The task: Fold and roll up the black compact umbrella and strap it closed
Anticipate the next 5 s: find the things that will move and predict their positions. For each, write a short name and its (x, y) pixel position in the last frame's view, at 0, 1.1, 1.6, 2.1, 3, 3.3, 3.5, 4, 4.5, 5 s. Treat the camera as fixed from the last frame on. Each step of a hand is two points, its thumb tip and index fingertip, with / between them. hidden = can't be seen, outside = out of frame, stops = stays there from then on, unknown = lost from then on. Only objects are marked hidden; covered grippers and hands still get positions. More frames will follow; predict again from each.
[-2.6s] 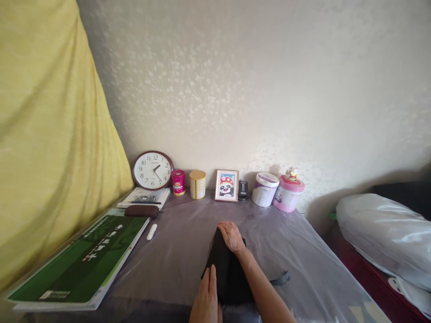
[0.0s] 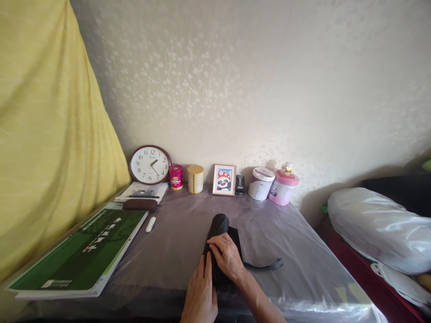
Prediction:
left hand: (206, 287)/(208, 255) (208, 286)/(209, 253) (208, 285)/(207, 253) (207, 284)/(205, 252) (204, 282)/(202, 247) (204, 285)/(207, 251) (203, 285)/(206, 251) (204, 286)/(204, 251) stops
right hand: (212, 244)/(206, 243) (244, 227)/(239, 228) (232, 234)/(233, 229) (221, 229)/(221, 223) (212, 245)/(212, 232) (213, 243)/(208, 240) (212, 239)/(205, 235) (214, 217)/(209, 216) (238, 231)/(234, 231) (227, 239)/(229, 232)

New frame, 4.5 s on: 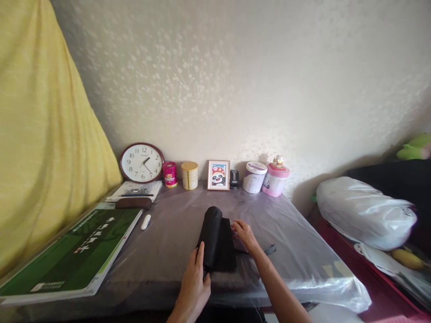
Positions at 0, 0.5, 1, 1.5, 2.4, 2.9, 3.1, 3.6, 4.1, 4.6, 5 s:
right hand: (234, 222)/(230, 223) (224, 230)/(225, 224) (216, 226)/(217, 219) (211, 228)/(209, 223) (209, 246)/(203, 237) (205, 221)/(199, 221) (206, 214)/(200, 213) (227, 217)/(223, 220) (216, 223)/(215, 219) stops

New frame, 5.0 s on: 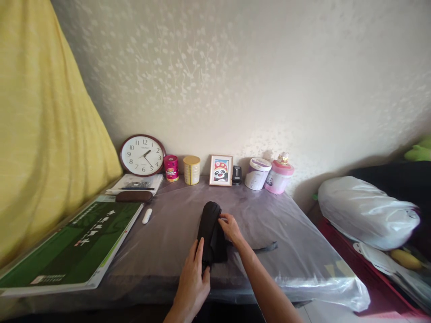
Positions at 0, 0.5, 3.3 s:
left hand: (204, 265)/(203, 238) (204, 266)/(204, 239) (221, 287)/(211, 270)

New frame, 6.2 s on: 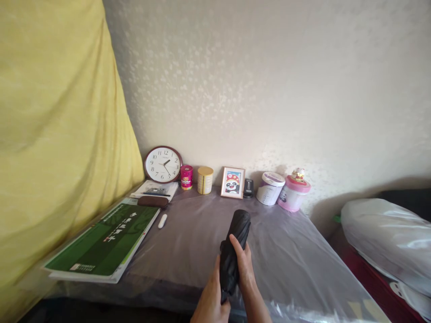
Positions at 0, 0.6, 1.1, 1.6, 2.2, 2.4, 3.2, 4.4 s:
black compact umbrella: (233, 251) (232, 253) (232, 253) (231, 254) (225, 252) (224, 252) (224, 250) (221, 253)
right hand: (233, 236)/(231, 237) (230, 239)/(232, 239) (231, 240)/(230, 241) (230, 242)/(228, 241) (227, 243)/(230, 241) (227, 247)/(235, 237) (230, 251)/(230, 252) (219, 246)/(213, 241)

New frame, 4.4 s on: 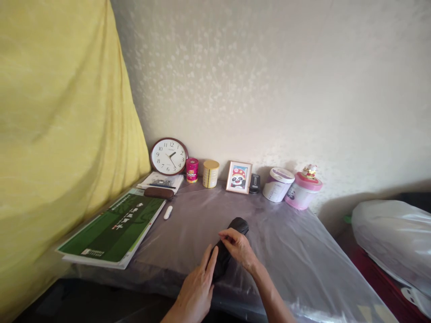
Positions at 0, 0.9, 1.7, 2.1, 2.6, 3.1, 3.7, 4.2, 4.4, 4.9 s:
black compact umbrella: (226, 248) (218, 242) (220, 241) (222, 235) (230, 233) (226, 237) (235, 249) (236, 252) stops
left hand: (205, 285)/(216, 249) (200, 263)/(200, 243) (191, 263)/(202, 231) (209, 258)/(207, 244) (212, 269)/(204, 269) (217, 270)/(216, 259) (216, 280)/(217, 251) (215, 284)/(218, 254) (215, 285)/(220, 254) (212, 282)/(223, 259)
right hand: (225, 240)/(218, 235) (259, 247)/(255, 244) stops

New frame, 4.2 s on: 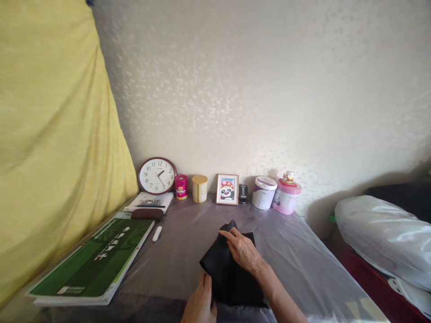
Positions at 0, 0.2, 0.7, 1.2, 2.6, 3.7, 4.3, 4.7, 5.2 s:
left hand: (207, 305)/(210, 271) (208, 306)/(212, 270) (204, 303)/(215, 276) (209, 311)/(216, 281) (210, 310)/(219, 266) (210, 317)/(219, 268) (212, 307)/(211, 278) (220, 304)/(225, 274) (213, 310)/(222, 271)
right hand: (230, 241)/(220, 232) (228, 237)/(221, 235) (223, 230)/(220, 232) (219, 239)/(218, 242) (261, 242)/(261, 241) unknown

